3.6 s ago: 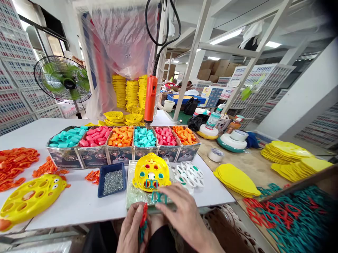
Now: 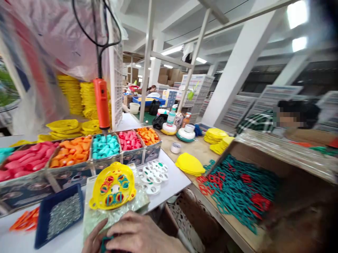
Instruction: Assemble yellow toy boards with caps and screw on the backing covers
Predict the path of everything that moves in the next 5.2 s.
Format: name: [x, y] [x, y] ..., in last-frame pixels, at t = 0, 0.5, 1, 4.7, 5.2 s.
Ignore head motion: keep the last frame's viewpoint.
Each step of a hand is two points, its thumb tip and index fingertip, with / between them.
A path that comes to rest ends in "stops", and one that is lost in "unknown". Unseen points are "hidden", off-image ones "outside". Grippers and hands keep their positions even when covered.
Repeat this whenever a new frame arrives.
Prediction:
yellow backing cover: [190, 162] [190, 162] [190, 162] [143, 211] [143, 211]
bunch of teal and red plastic rings: [107, 243] [205, 193] hidden hidden hidden
right hand: outside/[104, 252] [206, 196]/[204, 190] [153, 199]/[149, 189] unknown

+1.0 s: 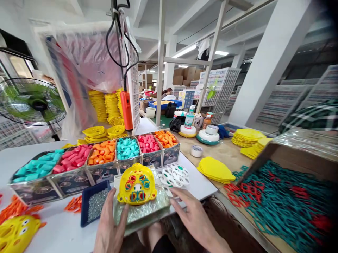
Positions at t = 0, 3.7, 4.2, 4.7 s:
yellow backing cover: [216, 169] [164, 208] [165, 209] [140, 191]
left hand: [126, 203]/[116, 190] [139, 209]/[142, 211] [149, 213]/[152, 220] [112, 197]/[116, 191]

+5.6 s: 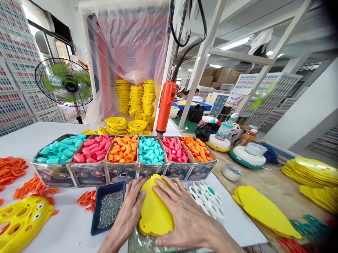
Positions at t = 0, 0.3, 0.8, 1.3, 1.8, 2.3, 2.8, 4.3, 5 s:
yellow backing cover: [157, 207] [157, 206] [158, 206] [160, 205] [160, 207] [164, 206] [166, 210] [167, 215] [167, 215]
left hand: [143, 191]/[146, 181] [143, 191]/[146, 182] [149, 201]/[150, 180] [161, 228]/[154, 180] [147, 200]/[147, 181] [144, 192]/[144, 182] [142, 194]/[143, 182] [120, 197]/[121, 202] [127, 194]/[130, 200]
right hand: [159, 249]/[153, 187] [157, 250]/[153, 187] [156, 221]/[152, 189] [156, 217]/[152, 188] [172, 206]/[164, 186] [181, 211]/[173, 192] [183, 214]/[176, 193] [197, 214]/[191, 202] [152, 110]/[153, 106]

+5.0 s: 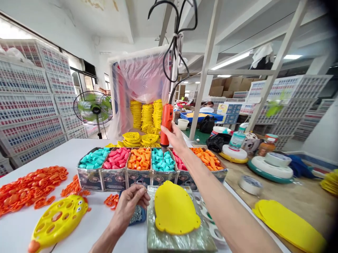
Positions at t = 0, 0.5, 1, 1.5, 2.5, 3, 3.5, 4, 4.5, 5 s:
orange electric screwdriver: [166, 124] [179, 141] [181, 145] [182, 146] [187, 142] [187, 138] [179, 141] [178, 144] [186, 139] [184, 142]
small metal screws: [145, 190] [159, 201] [165, 201] [165, 201] [167, 201] hidden hidden hidden hidden [164, 181]
left hand: [146, 189]/[147, 196] [160, 199]/[160, 207] [168, 201]/[166, 209] [168, 200]/[167, 207] [169, 201]/[168, 204] [162, 180]/[163, 186] [166, 182]/[166, 189] [167, 183]/[166, 189] [167, 182]/[167, 189] [166, 180]/[165, 185]
right hand: [161, 126]/[162, 123] [166, 144]/[170, 133] [168, 146]/[172, 137] [170, 148]/[174, 137] [175, 144]/[180, 134] [177, 141]/[181, 133] [170, 144]/[173, 139] [169, 147]/[173, 143] [175, 142]/[180, 137] [173, 144]/[178, 140]

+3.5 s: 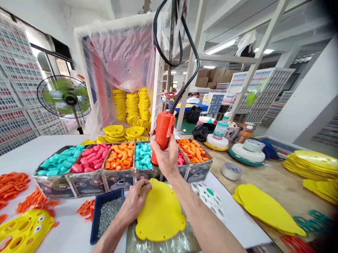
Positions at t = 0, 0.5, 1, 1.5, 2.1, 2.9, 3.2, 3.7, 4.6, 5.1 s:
orange electric screwdriver: [162, 137] [161, 140] [170, 134] [167, 138] [168, 136] [169, 133] [169, 134] [170, 134] [168, 134] [170, 134]
left hand: [150, 183]/[149, 191] [150, 184]/[150, 191] [151, 184]/[151, 191] [149, 181]/[148, 187] [149, 179]/[150, 185] [148, 181]/[149, 186] stops
right hand: [152, 141]/[156, 134] [151, 144]/[156, 139] [158, 138]/[164, 131] [154, 141]/[160, 135] [153, 139]/[160, 131] [155, 137]/[162, 127] [154, 138]/[161, 129] [155, 138]/[162, 130] [154, 136]/[161, 126] [156, 136]/[163, 127]

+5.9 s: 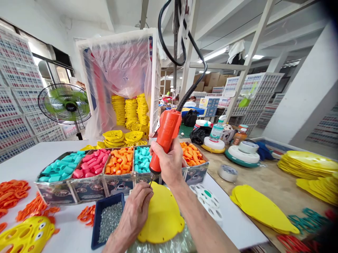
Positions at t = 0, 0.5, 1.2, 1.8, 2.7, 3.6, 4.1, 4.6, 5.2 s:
orange electric screwdriver: [165, 139] [165, 139] [166, 139] [166, 140] [165, 140] [161, 144] [162, 145] [162, 144] [179, 140]
small metal screws: [151, 186] [151, 185] [151, 186] [151, 188] hidden hidden hidden hidden [154, 203]
left hand: [150, 193]/[156, 196] [148, 190]/[151, 192] [152, 191]/[155, 195] [150, 196]/[156, 198] [150, 189]/[151, 196] [151, 188]/[152, 195] [151, 188]/[151, 195] [151, 188]/[151, 196] [150, 202]/[152, 210]
right hand: [152, 142]/[158, 134] [153, 143]/[158, 136] [154, 142]/[160, 132] [155, 142]/[160, 131] [153, 143]/[159, 136] [151, 146]/[156, 141] [151, 148]/[155, 144] [152, 148]/[156, 141] [163, 145]/[169, 132]

